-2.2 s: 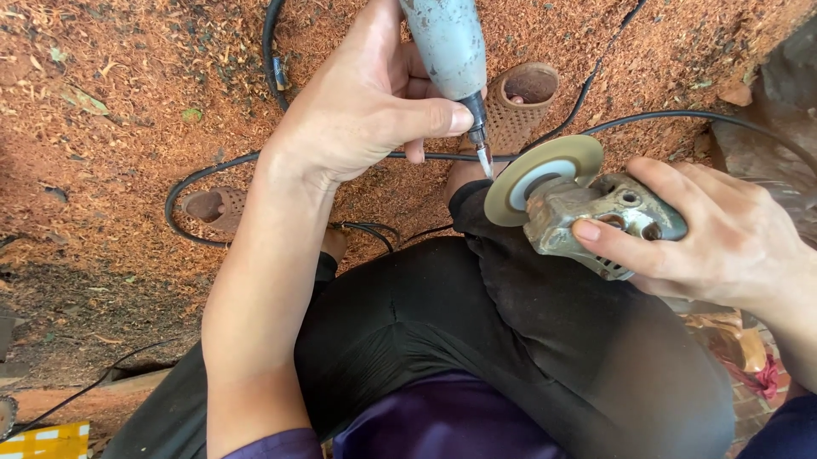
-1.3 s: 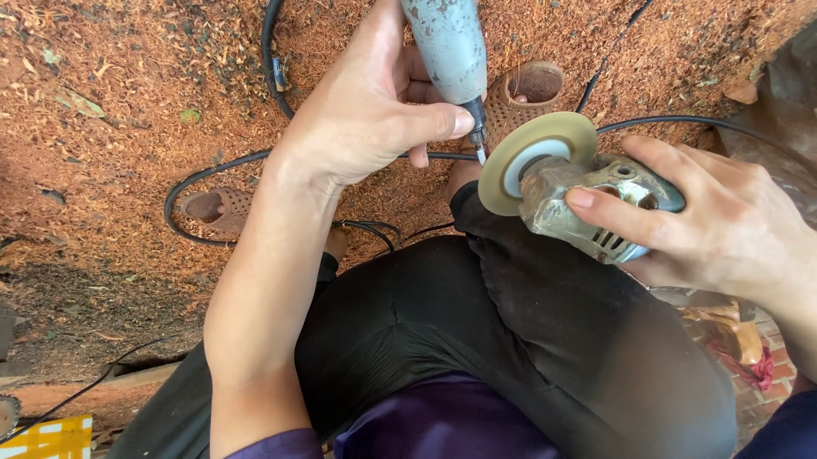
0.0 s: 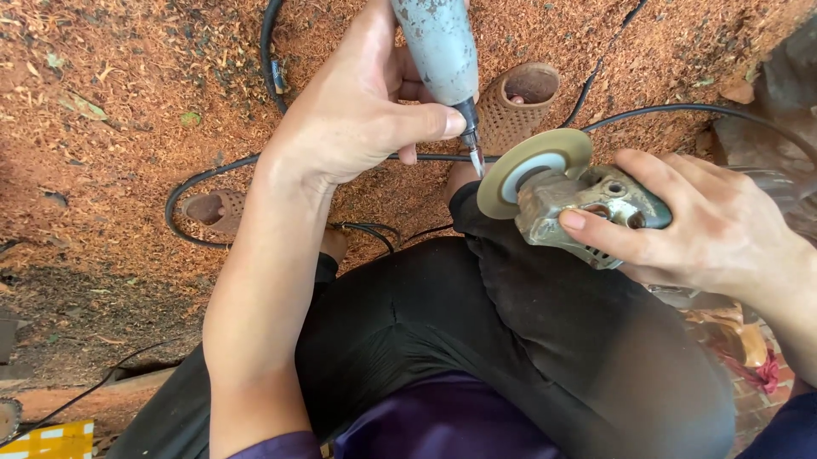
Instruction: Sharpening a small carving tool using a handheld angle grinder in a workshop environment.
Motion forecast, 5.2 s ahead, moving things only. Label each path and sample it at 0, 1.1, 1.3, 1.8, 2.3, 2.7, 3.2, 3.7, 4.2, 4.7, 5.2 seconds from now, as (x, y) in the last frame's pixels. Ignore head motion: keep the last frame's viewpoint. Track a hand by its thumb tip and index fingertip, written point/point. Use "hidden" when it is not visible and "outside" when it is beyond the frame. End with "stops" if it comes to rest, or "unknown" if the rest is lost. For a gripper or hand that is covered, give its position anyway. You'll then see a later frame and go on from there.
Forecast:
angle grinder with yellow disc: (578, 208) (564, 199) (563, 194) (605, 207) (580, 219) (576, 216) (572, 207) (565, 201) (620, 167) (612, 214) (584, 219)
left hand: (453, 120)/outside (452, 121)/(435, 1) (449, 121)/(435, 0) (451, 125)/(441, 7) (454, 123)/(447, 19) (456, 123)/(449, 12) (455, 123)/(450, 19) (452, 124)/(448, 16) (452, 124)/(443, 16) (454, 126)/(448, 11) (455, 122)/(450, 15)
right hand: (617, 242)/(571, 218) (613, 244)/(555, 196) (619, 253)/(558, 187) (642, 241)/(614, 201) (618, 234)/(567, 229) (611, 234)/(564, 226) (618, 246)/(566, 216) (621, 246)/(558, 201) (639, 218)/(632, 147) (645, 252)/(625, 216) (624, 245)/(582, 230)

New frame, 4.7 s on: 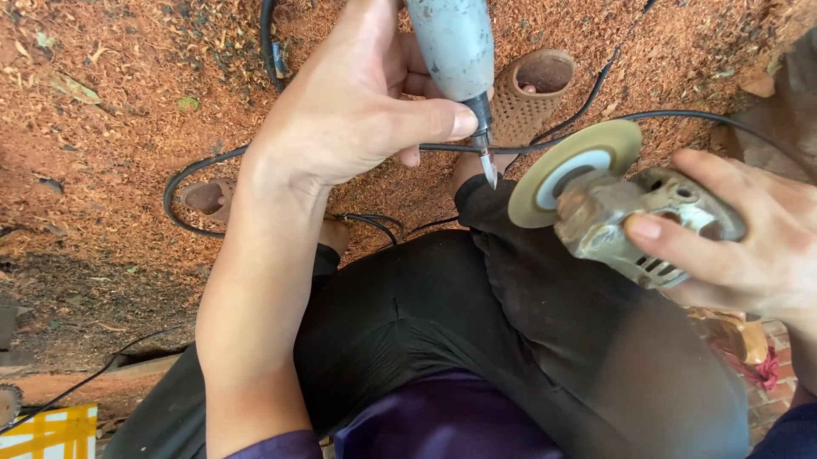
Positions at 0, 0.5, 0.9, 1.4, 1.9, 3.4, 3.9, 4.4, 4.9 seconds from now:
angle grinder with yellow disc: (625, 215) (596, 220) (588, 211) (575, 200) (571, 195) (641, 189) (647, 193) (644, 202) (620, 213)
left hand: (461, 120)/outside (462, 117)/outside (463, 116)/(459, 3) (456, 111)/outside (456, 113)/(451, 3) (457, 113)/(453, 8) (468, 120)/outside (458, 118)/outside (455, 115)/outside
right hand: (659, 256)/(640, 219) (637, 249)/(594, 233) (635, 258)/(583, 219) (635, 254)/(565, 199) (632, 250)/(559, 192) (666, 242)/(665, 180) (661, 239)/(678, 185) (659, 243)/(670, 199) (646, 236)/(632, 213)

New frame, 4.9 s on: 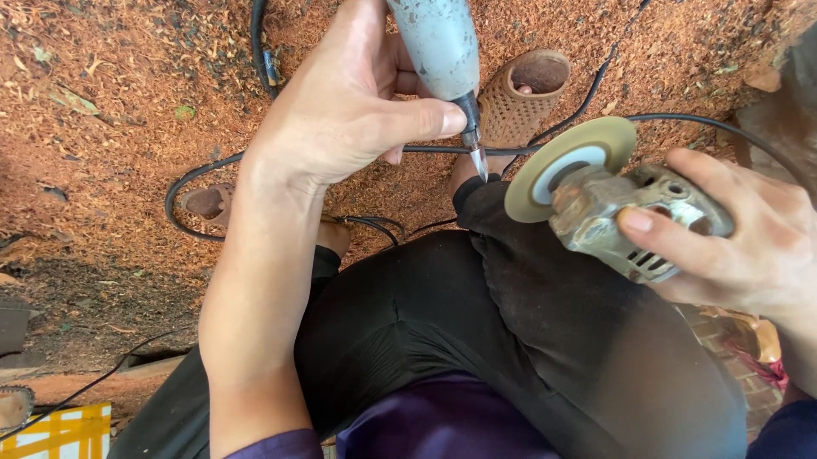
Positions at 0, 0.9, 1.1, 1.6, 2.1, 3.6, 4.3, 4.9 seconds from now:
angle grinder with yellow disc: (617, 210) (593, 215) (590, 213) (582, 204) (624, 177) (570, 198) (622, 168) (572, 209)
left hand: (449, 119)/(438, 5) (462, 121)/(453, 5) (459, 120)/outside (454, 120)/(447, 3) (450, 123)/(447, 16) (449, 119)/(443, 18) (444, 121)/(440, 21) (450, 110)/(446, 25)
right hand: (644, 233)/(628, 210) (637, 256)/(592, 224) (636, 258)/(590, 222) (630, 254)/(584, 207) (647, 218)/(646, 170) (621, 240)/(562, 198) (647, 221)/(645, 154) (616, 242)/(564, 215)

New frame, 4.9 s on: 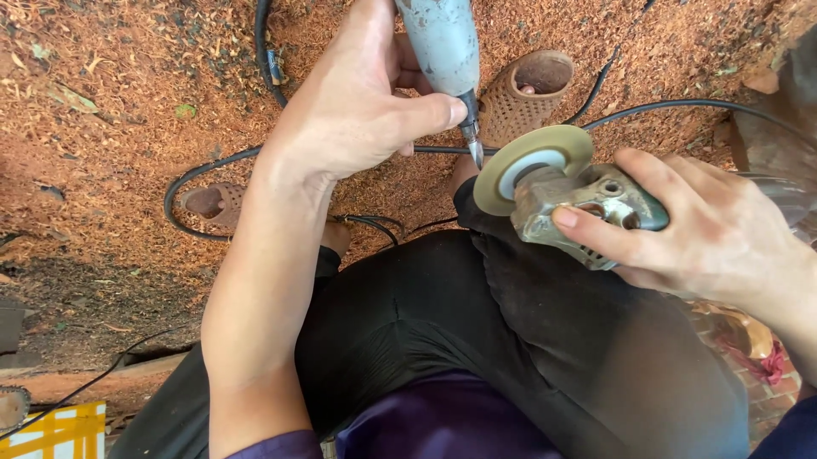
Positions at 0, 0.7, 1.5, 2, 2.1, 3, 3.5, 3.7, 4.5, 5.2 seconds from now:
angle grinder with yellow disc: (573, 207) (562, 198) (568, 181) (597, 198) (583, 203) (566, 194) (566, 189) (567, 186) (643, 167) (603, 200)
left hand: (453, 106)/(451, 20) (453, 106)/(446, 19) (454, 109)/(449, 18) (456, 107)/(451, 12) (455, 107)/(451, 20) (456, 107)/(449, 14) (455, 108)/(444, 19) (454, 109)/(442, 23) (444, 114)/(443, 19) (456, 106)/(442, 1)
right hand: (617, 240)/(566, 212) (618, 250)/(553, 200) (618, 241)/(564, 175) (640, 238)/(598, 195) (625, 242)/(582, 206) (623, 243)/(558, 193) (622, 242)/(555, 187) (621, 241)/(556, 185) (652, 217)/(683, 144) (636, 218)/(608, 198)

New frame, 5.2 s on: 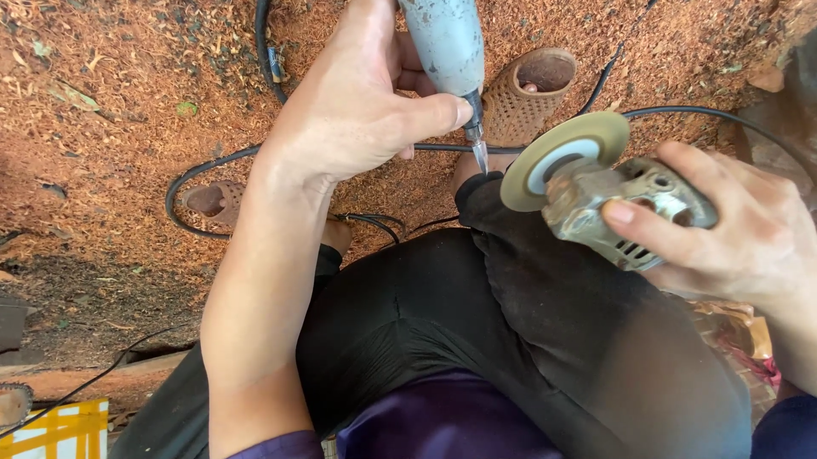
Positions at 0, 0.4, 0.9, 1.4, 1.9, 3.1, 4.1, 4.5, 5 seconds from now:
angle grinder with yellow disc: (606, 203) (586, 210) (578, 206) (571, 197) (630, 162) (619, 207) (579, 209) (574, 205) (572, 201)
right hand: (640, 222)/(612, 201) (631, 231)/(582, 217) (623, 228)/(571, 212) (628, 249)/(562, 200) (651, 218)/(669, 144) (640, 230)/(636, 206) (614, 252)/(576, 218) (625, 262)/(572, 209) (622, 248)/(566, 199)

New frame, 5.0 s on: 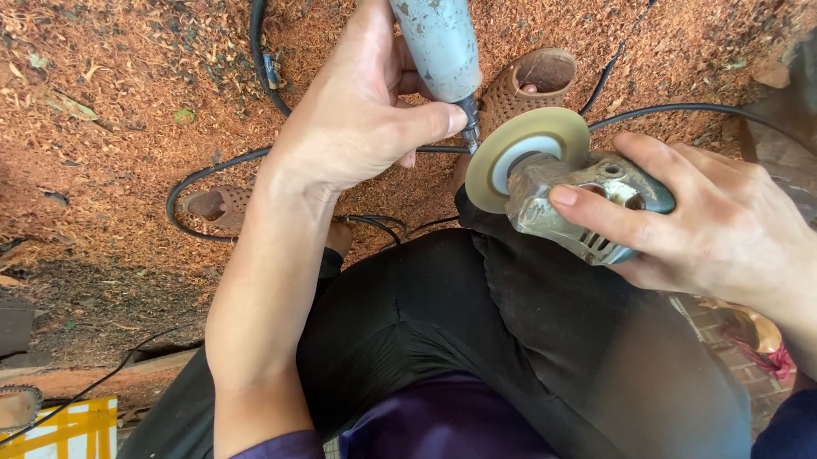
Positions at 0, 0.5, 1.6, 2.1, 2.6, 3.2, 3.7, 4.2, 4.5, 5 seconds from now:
angle grinder with yellow disc: (569, 196) (694, 172) (690, 180) (692, 179) (646, 199) (566, 213) (543, 212) (540, 207) (538, 204) (537, 200)
gray-blue rotary carving tool: (442, 46) (429, 46) (395, 41) (393, 33) (398, 39) (406, 40) stops
left hand: (451, 116)/(442, 5) (466, 128)/outside (430, 148)/(442, 122) (453, 118)/(432, 107) (442, 120)/(433, 115) (424, 120)/(437, 112) (428, 126)/(438, 119) stops
right hand: (622, 243)/(562, 195) (763, 152)/(734, 122) (756, 155)/(727, 125) (756, 167)/(732, 125) (653, 239)/(681, 183) (611, 253)/(571, 213) (595, 241)/(538, 215) (601, 248)/(533, 208) (602, 250)/(532, 201) (605, 250)/(530, 191)

